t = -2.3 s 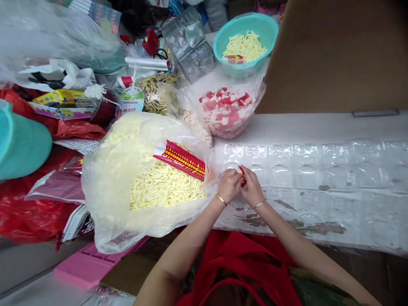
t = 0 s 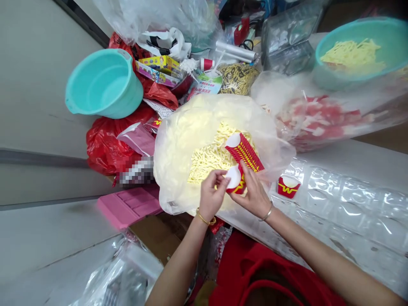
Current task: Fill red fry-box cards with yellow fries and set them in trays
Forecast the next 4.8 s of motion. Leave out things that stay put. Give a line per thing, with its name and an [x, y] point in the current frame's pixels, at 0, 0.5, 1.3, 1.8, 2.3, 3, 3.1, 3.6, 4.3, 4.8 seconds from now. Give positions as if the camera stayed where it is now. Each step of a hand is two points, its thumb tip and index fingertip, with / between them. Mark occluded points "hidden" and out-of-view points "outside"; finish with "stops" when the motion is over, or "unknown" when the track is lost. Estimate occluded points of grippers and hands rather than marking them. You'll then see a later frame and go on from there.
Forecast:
red fry box with yellow W: [236, 179] [258, 201] [243, 192] [247, 191] [242, 187] [243, 191] [242, 190] stops
left hand: [224, 176]/[221, 169] [231, 180]/[233, 179] [239, 191]/[239, 187] [229, 175]/[227, 170] [226, 175]/[221, 179] [240, 192]/[240, 196] [237, 186]/[238, 186] [219, 166]/[215, 171] [235, 186]/[235, 189] [241, 187]/[240, 187]
right hand: [231, 192]/[241, 163] [253, 211]/[263, 190] [240, 199]/[244, 180] [243, 200]/[251, 180] [238, 196]/[246, 176] [240, 199]/[239, 181] [240, 198]/[242, 180] [239, 194]/[247, 175] [237, 195]/[239, 177] [239, 194]/[240, 177]

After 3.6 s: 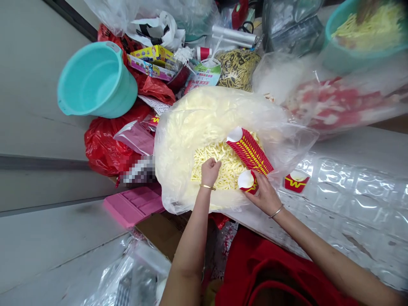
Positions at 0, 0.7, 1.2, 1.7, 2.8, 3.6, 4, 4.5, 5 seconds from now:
red fry box with yellow W: [248, 182] [244, 183] [246, 183] [248, 181] [325, 203] [330, 190] [330, 195] stops
red fry box with yellow W: hidden hidden hidden hidden hidden hidden hidden [236, 139] [227, 132]
left hand: [221, 162]/[217, 167] [239, 183]/[240, 185] [245, 183]/[245, 184] [223, 160]/[225, 159] [342, 224]/[348, 220] [336, 194]/[337, 195] [357, 206]/[362, 195] [227, 133]/[226, 136] [217, 130]/[217, 133]
right hand: [244, 191]/[251, 170] [242, 191]/[243, 173] [243, 191]/[244, 173] [247, 190]/[252, 170] [330, 218]/[338, 201] [341, 199]/[369, 180] [347, 205]/[359, 187] [259, 168]/[260, 154] [235, 146]/[246, 127]

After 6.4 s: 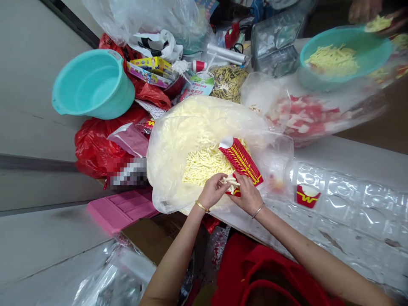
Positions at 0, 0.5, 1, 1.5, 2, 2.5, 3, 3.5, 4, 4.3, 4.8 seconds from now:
left hand: [230, 184]/[229, 180] [230, 186]/[229, 187] [225, 182]/[228, 180] [212, 168]/[211, 171] [231, 189]/[233, 187] [212, 161]/[208, 163] [220, 177]/[217, 180] [224, 182]/[227, 182] [196, 172]/[194, 171] [216, 180]/[211, 178] [229, 185]/[230, 188]

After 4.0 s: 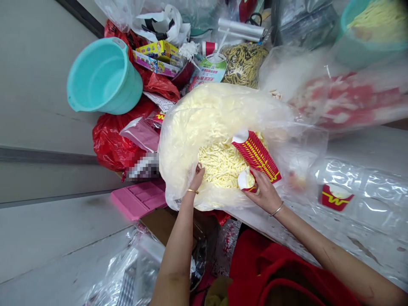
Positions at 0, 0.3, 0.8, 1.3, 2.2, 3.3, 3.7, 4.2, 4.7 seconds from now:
red fry box with yellow W: [247, 180] [243, 180] [247, 184] [248, 182] [379, 219] [390, 206] [381, 211] stops
red fry box with yellow W: hidden hidden hidden hidden hidden hidden hidden [244, 138] [226, 133]
stack of red fry-box cards: [257, 156] [257, 156] [257, 156] [257, 156] [257, 156] [257, 156] [257, 156] [251, 147] [250, 147]
left hand: [207, 167]/[205, 166] [229, 177]/[224, 175] [244, 183]/[245, 185] [208, 165]/[209, 163] [386, 240]/[396, 233] [390, 209]/[394, 210] outside [237, 137]/[235, 138] [219, 138]/[217, 140]
right hand: [245, 189]/[250, 169] [241, 189]/[244, 168] [243, 191]/[244, 171] [245, 190]/[250, 170] [367, 231]/[388, 212] [400, 215]/outside [400, 227]/outside [251, 158]/[263, 136] [241, 154]/[256, 129]

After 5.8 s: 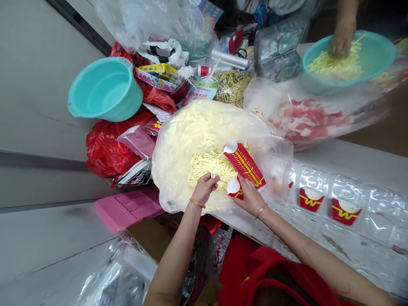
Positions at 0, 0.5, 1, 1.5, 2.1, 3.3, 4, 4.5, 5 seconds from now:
red fry box with yellow W: [235, 188] [234, 183] [234, 187] [235, 190] [236, 189] [239, 187] [247, 190] [246, 186] [240, 186]
bunch of yellow fries: [217, 181] [228, 181] [229, 185] [229, 189] [233, 186] hidden hidden hidden hidden
left hand: [220, 179]/[214, 182] [230, 186]/[228, 187] [228, 186]/[228, 186] [227, 188]/[227, 191] [231, 190]/[232, 185] [216, 175]/[215, 177] [232, 179]/[227, 184] [225, 177]/[221, 180] [236, 185]/[236, 186]
right hand: [233, 196]/[238, 174] [233, 191]/[233, 173] [233, 195]/[234, 176] [235, 200]/[236, 179] [234, 199]/[236, 180] [236, 195]/[241, 176] [245, 198]/[251, 180] [243, 194]/[250, 175] [239, 194]/[240, 175]

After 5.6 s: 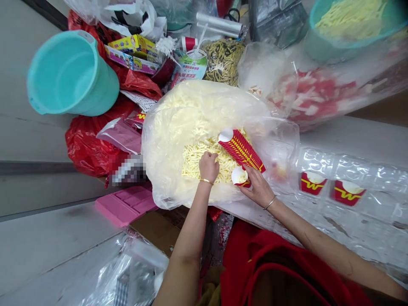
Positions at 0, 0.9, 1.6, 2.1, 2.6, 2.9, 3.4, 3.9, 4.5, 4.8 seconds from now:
red fry box with yellow W: [241, 177] [260, 191] outside [391, 197] [385, 202] stops
red fry box with yellow W: hidden hidden hidden hidden hidden [228, 139] [230, 141] [221, 155] [241, 179] [247, 183]
left hand: [218, 163]/[220, 158] [255, 193]/[258, 188] outside [402, 199]/[396, 201] outside [221, 137]/[219, 140] [222, 144]/[224, 144] [210, 158]/[206, 158] [229, 170]/[225, 163] [224, 165]/[222, 167]
right hand: [241, 185]/[243, 166] [254, 199]/[259, 178] [404, 220]/outside [400, 208]/[407, 199] unknown

